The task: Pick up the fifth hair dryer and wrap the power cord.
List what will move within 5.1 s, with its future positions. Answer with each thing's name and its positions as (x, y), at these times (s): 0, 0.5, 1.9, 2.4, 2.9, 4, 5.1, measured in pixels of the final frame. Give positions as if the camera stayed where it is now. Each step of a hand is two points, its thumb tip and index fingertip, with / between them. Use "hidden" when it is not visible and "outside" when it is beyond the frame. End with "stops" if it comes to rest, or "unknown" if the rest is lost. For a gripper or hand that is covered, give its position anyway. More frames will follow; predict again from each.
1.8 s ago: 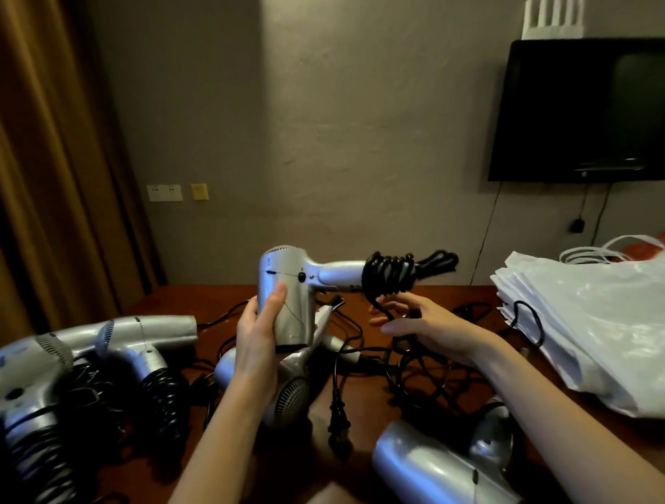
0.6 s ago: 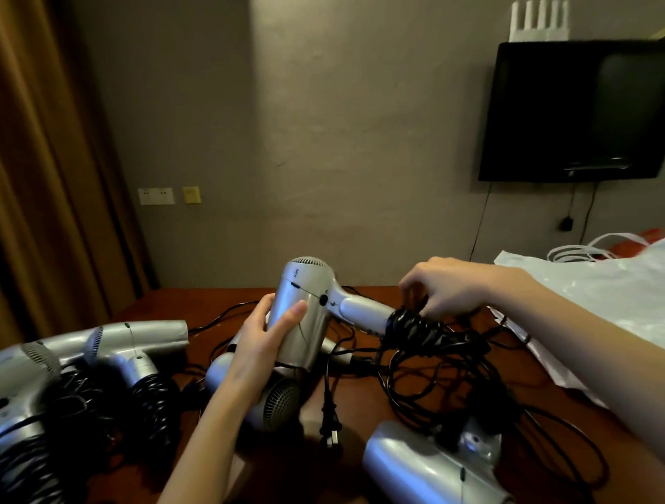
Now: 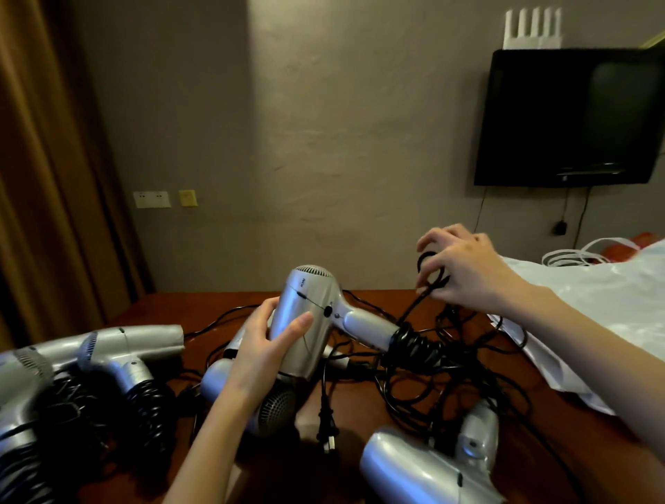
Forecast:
silver hair dryer with black cord: (332, 314) (318, 306) (323, 306) (307, 297) (306, 298) (303, 291) (318, 304)
left hand: (312, 318)/(305, 301) (308, 311)/(284, 293) (299, 303)/(303, 305) (287, 298)/(283, 301) (291, 297)/(278, 294) (279, 298)/(296, 299) (298, 307)/(294, 301)
right hand: (417, 293)/(417, 290) (386, 272)/(388, 286) (381, 341)/(369, 342) (391, 321)/(361, 331) (395, 308)/(365, 326) (368, 327)/(365, 318) (362, 271)/(359, 275)

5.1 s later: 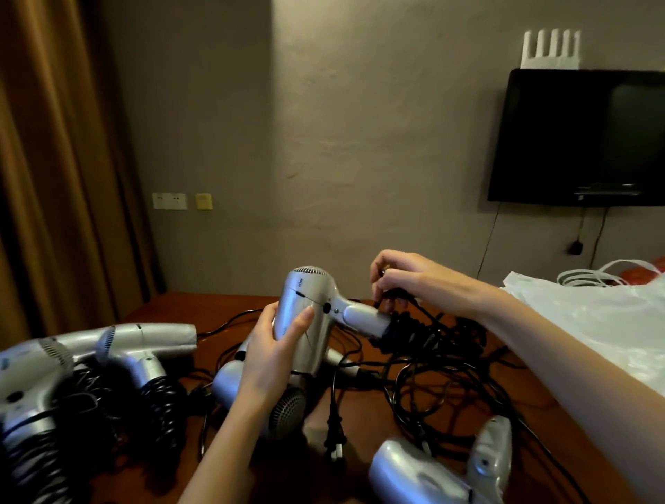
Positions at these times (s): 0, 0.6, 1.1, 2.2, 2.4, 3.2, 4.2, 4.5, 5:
silver hair dryer with black cord: (330, 311) (329, 314) (308, 301) (327, 310) (334, 314) (311, 303) (298, 291) (304, 292) (336, 317)
left hand: (312, 312)/(307, 307) (320, 312)/(298, 303) (303, 297)/(271, 295) (306, 314)/(306, 307) (315, 319)/(307, 307) (301, 305)/(272, 293) (272, 299)/(283, 302) (279, 299)/(288, 306) (315, 319)/(310, 307)
right hand: (375, 280)/(373, 283) (379, 308)/(410, 286) (345, 326)/(355, 340) (389, 305)/(417, 304) (385, 303)/(407, 295) (371, 311)/(363, 316) (350, 321)/(356, 332) (351, 340)/(362, 366) (387, 325)/(386, 316)

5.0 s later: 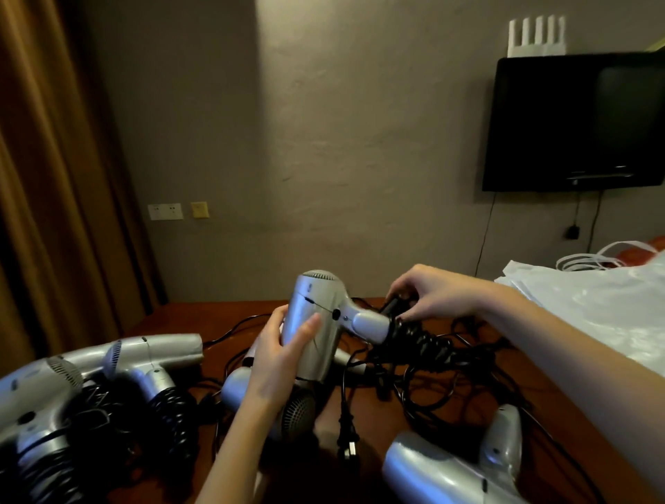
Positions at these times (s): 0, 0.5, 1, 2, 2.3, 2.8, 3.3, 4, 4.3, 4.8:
silver hair dryer with black cord: (341, 317) (340, 314) (311, 304) (326, 309) (343, 318) (307, 306) (308, 301) (337, 316) (334, 320) (324, 300)
left hand: (320, 321)/(314, 309) (327, 317)/(309, 303) (304, 300)/(268, 296) (309, 313)/(310, 310) (330, 322)/(316, 305) (302, 304)/(276, 301) (292, 306)/(292, 307) (325, 314)/(316, 306) (307, 305)/(289, 297) (283, 367)/(245, 351)
right hand: (392, 322)/(390, 313) (384, 291)/(408, 280) (353, 311)/(344, 323) (380, 319)/(377, 327) (367, 293)/(384, 300) (341, 316)/(326, 306) (335, 348)/(337, 375) (389, 314)/(378, 305) (360, 349)/(380, 307) (350, 333)/(362, 317)

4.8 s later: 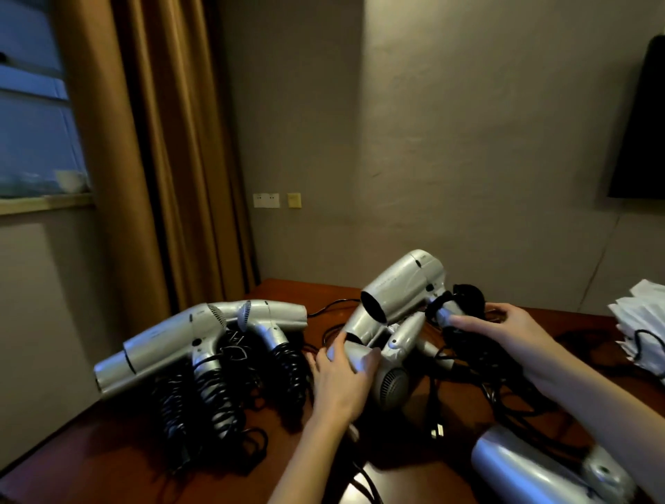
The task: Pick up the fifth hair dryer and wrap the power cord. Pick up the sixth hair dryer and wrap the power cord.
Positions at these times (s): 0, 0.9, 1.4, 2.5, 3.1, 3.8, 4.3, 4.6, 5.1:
silver hair dryer with black cord: (428, 289) (285, 298) (262, 309) stops
silver hair dryer with black cord: (383, 366) (383, 366) (383, 366) (430, 357) (459, 339) (478, 373) (424, 329) (442, 305) (529, 299)
left hand: (377, 345)/(342, 326) (277, 333)/(248, 301) (270, 365)/(263, 318) (449, 360)/(427, 350) (459, 326)/(446, 310) (509, 373)/(462, 351) (446, 332)/(417, 321) (461, 316)/(435, 309) (542, 292)/(513, 298)
right hand: (450, 323)/(460, 311) (280, 323)/(306, 337) (261, 342)/(301, 336) (462, 332)/(440, 321) (510, 277)/(509, 295) (534, 247)/(521, 249) (527, 326)/(513, 324) (525, 356)/(513, 355) (521, 252)/(520, 257)

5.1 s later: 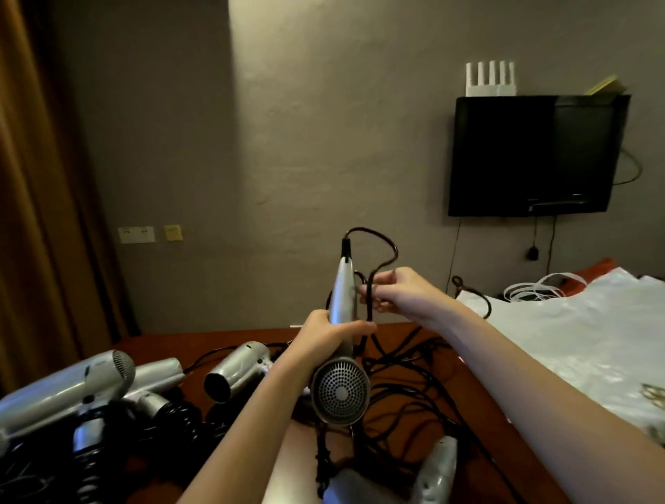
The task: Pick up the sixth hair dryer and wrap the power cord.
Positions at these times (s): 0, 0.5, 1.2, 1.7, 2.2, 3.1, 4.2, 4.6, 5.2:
silver hair dryer with black cord: (341, 353) (326, 330) (359, 365) (310, 356) (312, 358) (326, 347) (297, 381) (294, 391) (227, 382)
silver hair dryer with black cord: (400, 492) (400, 492) (400, 492) (400, 492) (389, 496) (348, 457) (353, 407) (350, 420) (302, 446)
left hand: (374, 328)/(356, 334) (351, 306)/(337, 306) (405, 336)/(372, 333) (345, 321)/(322, 323) (347, 336)/(329, 332) (357, 320)/(330, 316) (348, 369)/(327, 353) (339, 369)/(323, 354) (278, 343)/(263, 346)
right hand: (356, 292)/(356, 296) (373, 353)/(370, 391) (380, 264)/(378, 284) (376, 409)/(385, 423) (411, 300)/(425, 326) (374, 395)/(382, 378) (346, 292)/(343, 312) (335, 306)/(319, 316) (322, 426)/(317, 396)

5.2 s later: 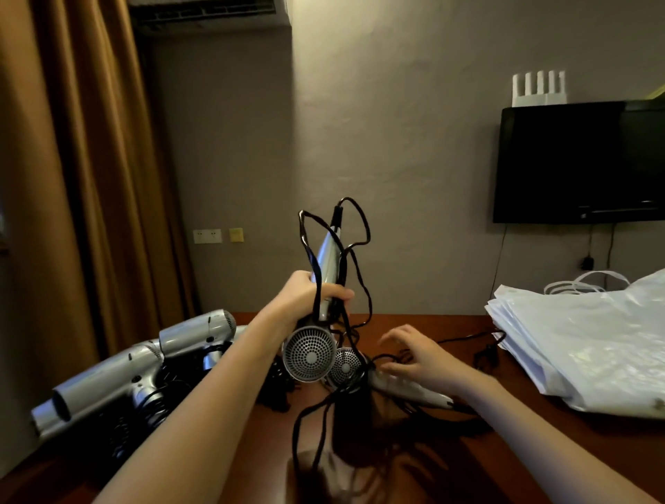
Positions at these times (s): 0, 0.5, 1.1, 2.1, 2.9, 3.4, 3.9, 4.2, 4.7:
silver hair dryer with black cord: (317, 319) (316, 300) (340, 302) (271, 306) (316, 308) (342, 321) (345, 320) (362, 311) (347, 312)
silver hair dryer with black cord: (364, 377) (372, 361) (386, 422) stops
left hand: (350, 297)/(340, 299) (355, 277)/(334, 278) (364, 272)/(368, 276) (298, 270)/(293, 279) (346, 272)/(323, 283) (379, 320)/(359, 315) (383, 328)/(371, 312) (345, 297)/(311, 285) (333, 301)/(354, 319)
right hand: (379, 365)/(374, 346) (372, 325)/(375, 342) (357, 219)/(362, 228) (352, 269)/(365, 292) (441, 237)/(453, 255) (407, 277)/(408, 258) (411, 314)/(395, 305) (424, 317)/(415, 295) (458, 283)/(441, 277)

